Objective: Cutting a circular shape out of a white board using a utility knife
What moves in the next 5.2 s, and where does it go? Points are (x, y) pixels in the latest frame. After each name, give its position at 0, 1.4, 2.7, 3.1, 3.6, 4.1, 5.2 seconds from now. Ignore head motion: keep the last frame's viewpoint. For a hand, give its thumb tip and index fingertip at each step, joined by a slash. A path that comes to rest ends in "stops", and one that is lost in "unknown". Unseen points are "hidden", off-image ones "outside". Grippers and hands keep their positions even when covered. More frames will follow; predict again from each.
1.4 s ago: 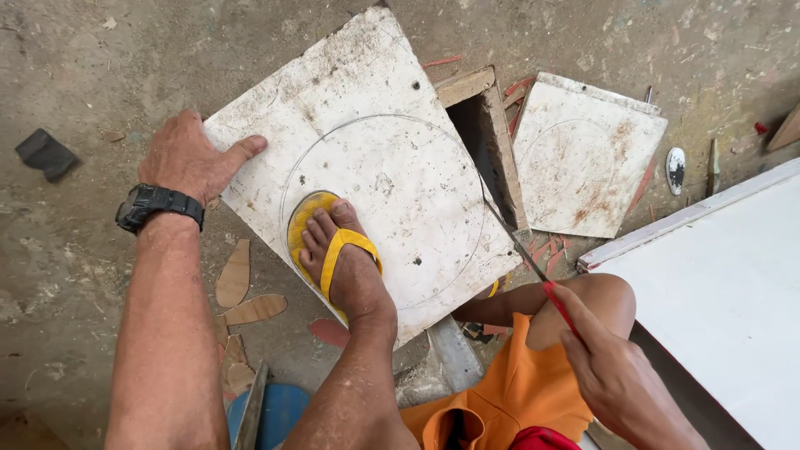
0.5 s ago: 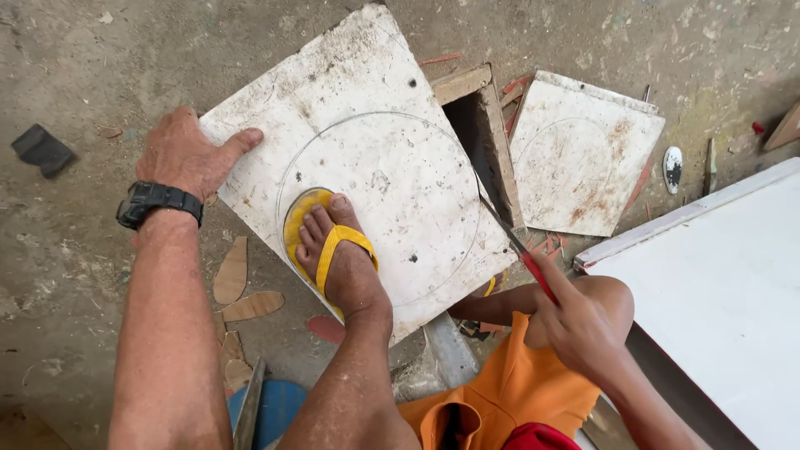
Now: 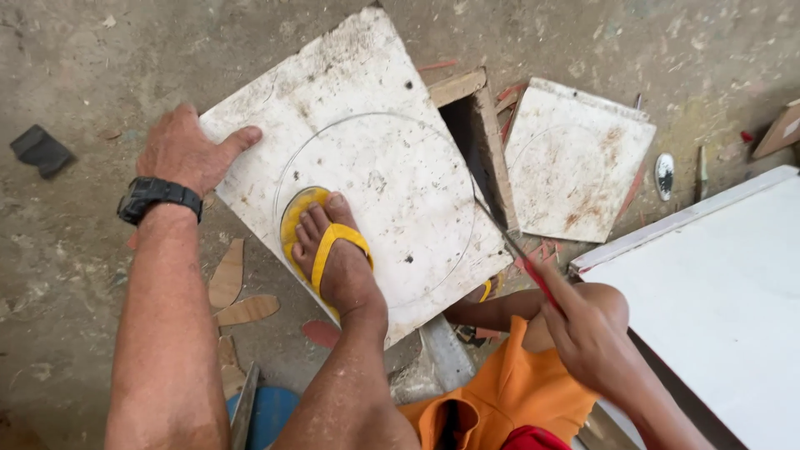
small hand saw with red handle: (521, 256) (492, 221) (483, 203) (537, 276) (479, 208) (505, 239) (481, 209)
right hand: (544, 297)/(529, 251) (503, 258)/(490, 218) (489, 233)/(482, 199) (559, 326)/(544, 278) (493, 235)/(485, 205) (522, 270)/(510, 238) (496, 236)/(484, 207)

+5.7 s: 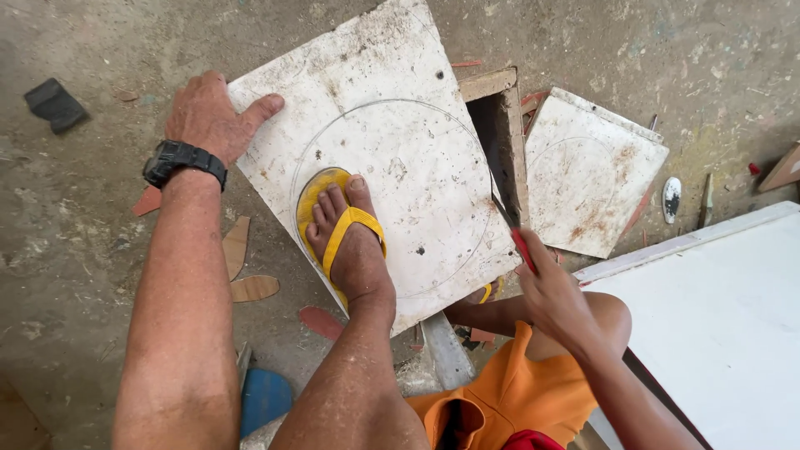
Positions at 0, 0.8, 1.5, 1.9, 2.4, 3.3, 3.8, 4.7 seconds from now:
small hand saw with red handle: (514, 231) (515, 233) (542, 267) (496, 203) (525, 248) (498, 210) (497, 217) (501, 210)
right hand: (533, 275)/(526, 258) (541, 272)/(536, 250) (564, 323)/(558, 275) (506, 224)/(500, 192) (543, 287)/(542, 244) (509, 236)/(503, 202) (507, 244)/(503, 204) (511, 245)/(504, 208)

